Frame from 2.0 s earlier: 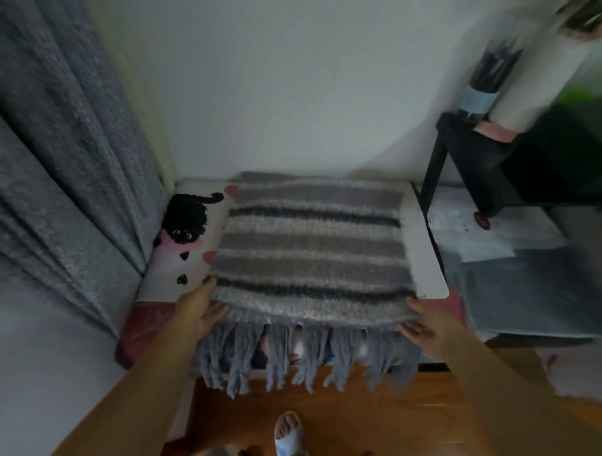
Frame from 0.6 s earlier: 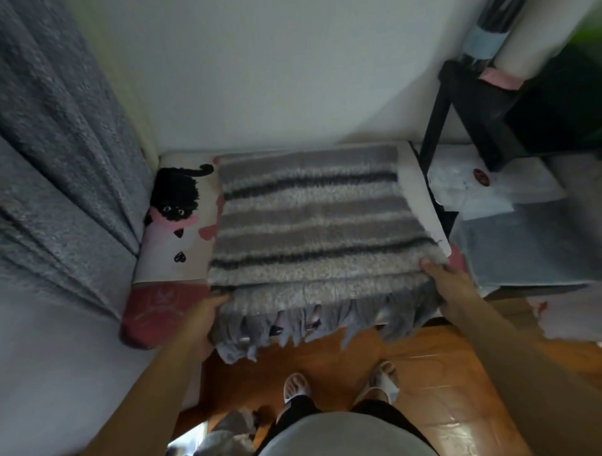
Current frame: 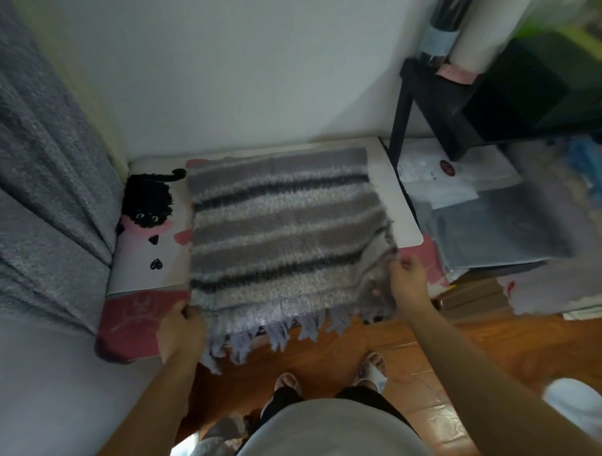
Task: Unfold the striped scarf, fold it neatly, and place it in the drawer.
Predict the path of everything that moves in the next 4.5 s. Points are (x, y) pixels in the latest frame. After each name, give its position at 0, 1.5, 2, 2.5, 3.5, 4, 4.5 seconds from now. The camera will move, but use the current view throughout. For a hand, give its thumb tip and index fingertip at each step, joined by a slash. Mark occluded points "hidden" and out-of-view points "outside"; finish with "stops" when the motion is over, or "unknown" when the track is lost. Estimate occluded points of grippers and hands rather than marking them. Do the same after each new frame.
gray striped fringed scarf: (290, 246) (295, 244) (291, 245) (292, 246) (294, 235) (294, 244) (291, 246)
right hand: (393, 261)/(390, 264) (391, 277)/(390, 277) (405, 283)/(406, 282) (406, 275)/(401, 283) (401, 205)/(396, 204) (400, 266)/(397, 258) (388, 263)/(390, 266)

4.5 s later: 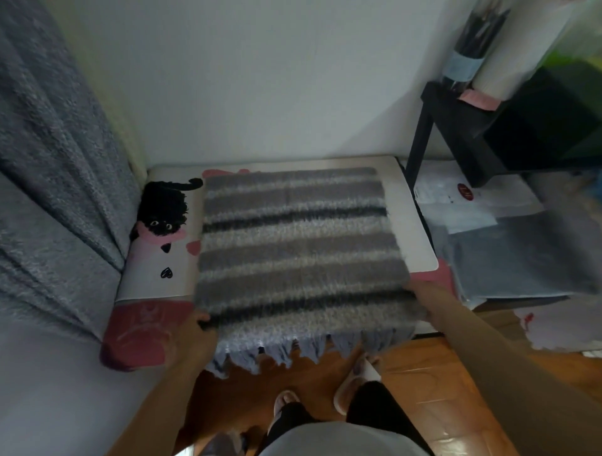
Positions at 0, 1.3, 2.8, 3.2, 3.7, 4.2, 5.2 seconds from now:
gray striped fringed scarf: (301, 261) (301, 257) (301, 257) (301, 257) (301, 257) (309, 260) (310, 284)
left hand: (212, 332)/(212, 320) (280, 193)/(264, 178) (253, 258)/(242, 238) (310, 275)/(301, 249) (227, 258)/(222, 252) (222, 252)/(180, 242) (195, 255)/(186, 253)
right hand: (400, 286)/(402, 289) (332, 186)/(339, 175) (308, 274)/(304, 253) (328, 274)/(329, 254) (345, 237)/(348, 217) (289, 193)/(288, 180) (310, 314)/(305, 307)

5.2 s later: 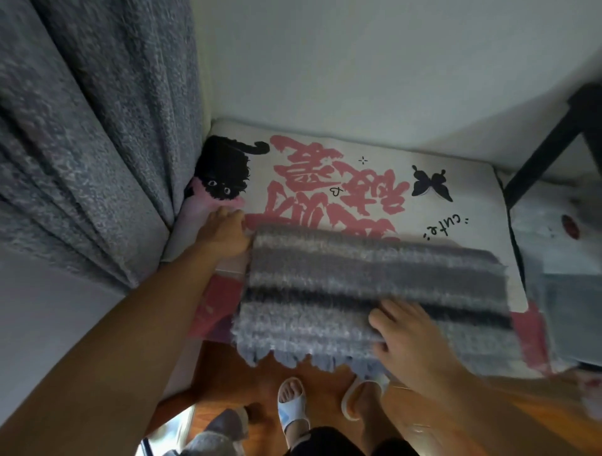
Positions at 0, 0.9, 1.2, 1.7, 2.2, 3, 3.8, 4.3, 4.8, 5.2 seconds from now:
gray striped fringed scarf: (372, 296) (351, 296) (351, 291) (368, 294) (373, 302) (415, 255) (404, 266) (416, 291) (373, 296) (364, 300)
left hand: (252, 233)/(241, 228) (397, 362)/(415, 316) (424, 322)/(425, 299) (440, 360)/(443, 332) (449, 309)/(450, 302) (459, 169)/(446, 180) (456, 178)/(426, 177) (465, 229)/(450, 223) (399, 361)/(417, 339) (396, 372)/(397, 330)
right hand: (384, 341)/(380, 332) (523, 354)/(521, 354) (535, 349)/(509, 350) (522, 246)/(499, 255) (498, 281)/(495, 256) (398, 307)/(386, 270) (459, 295)/(451, 268) (468, 296)/(461, 268) (491, 271)/(489, 251) (482, 310)/(484, 309)

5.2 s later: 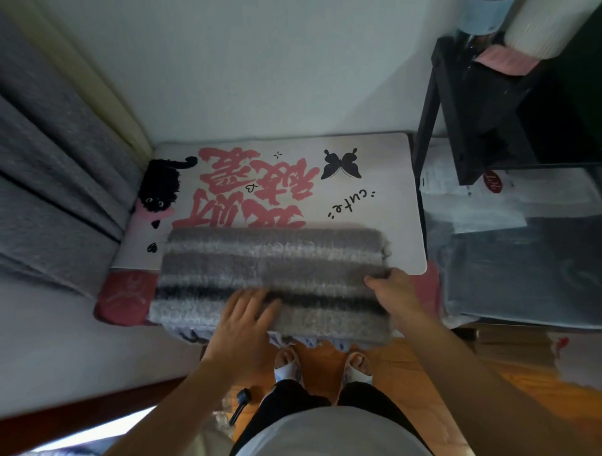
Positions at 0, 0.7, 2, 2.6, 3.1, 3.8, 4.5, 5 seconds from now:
gray striped fringed scarf: (273, 280) (275, 287) (273, 275) (267, 253) (268, 254) (238, 271) (233, 272) (243, 268)
left hand: (268, 336)/(273, 301) (283, 278)/(280, 245) (180, 236)/(180, 250) (262, 251)/(255, 223) (220, 222)/(215, 191) (168, 276)/(168, 264) (165, 301)/(172, 302) (152, 291)/(158, 289)
right hand: (365, 276)/(373, 275) (370, 283)/(377, 280) (347, 239)/(364, 243) (321, 234)/(337, 213) (285, 250)/(294, 225) (226, 276)/(240, 246) (209, 231)/(210, 211) (239, 294)/(236, 265)

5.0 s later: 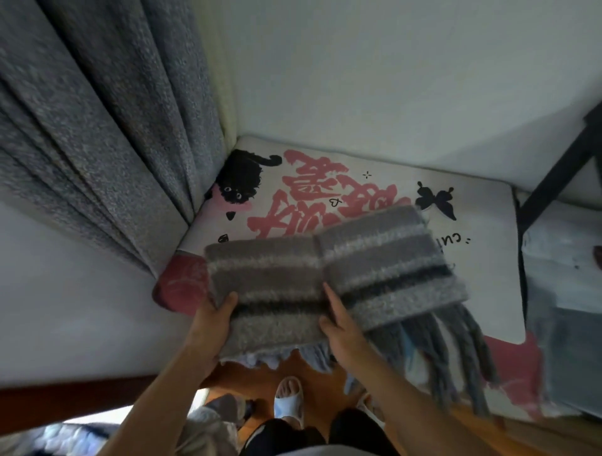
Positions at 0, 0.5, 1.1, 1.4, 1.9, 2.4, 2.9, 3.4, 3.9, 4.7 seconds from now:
gray striped fringed scarf: (329, 287) (368, 285) (411, 259) (408, 259) (393, 275) (399, 277) (402, 275) (395, 290) (402, 288) (389, 299)
left hand: (237, 290)/(238, 288) (339, 250)/(311, 224) (467, 247)/(421, 209) (450, 270)/(447, 245) (460, 308)/(471, 301) (425, 229)/(429, 200) (393, 219)/(391, 192) (355, 272)/(321, 263) (394, 293)/(385, 260) (345, 298)/(355, 307)
right hand: (321, 314)/(323, 282) (426, 266)/(417, 245) (472, 229)/(441, 249) (427, 258)/(428, 258) (434, 253)/(435, 259) (449, 256)/(446, 268) (424, 245)/(430, 226) (423, 271)/(435, 248) (386, 247)/(383, 219) (424, 289)/(431, 277)

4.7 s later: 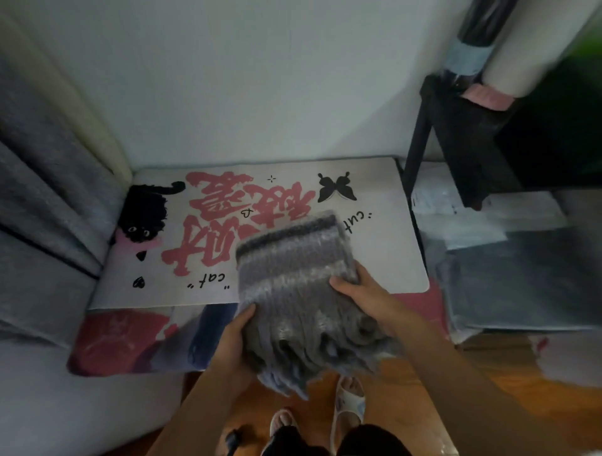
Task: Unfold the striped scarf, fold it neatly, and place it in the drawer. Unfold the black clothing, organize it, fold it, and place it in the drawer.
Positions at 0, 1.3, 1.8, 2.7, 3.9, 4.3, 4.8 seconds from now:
gray striped fringed scarf: (303, 293) (500, 289) (482, 279) stops
left hand: (262, 305)/(278, 310) (534, 320)/(478, 297) (553, 285)/(540, 255) (554, 315)/(539, 293) outside outside unknown
right hand: (327, 275)/(338, 261) (594, 296)/(592, 274) (547, 256)/(546, 229) (577, 301)/(568, 281) outside outside outside

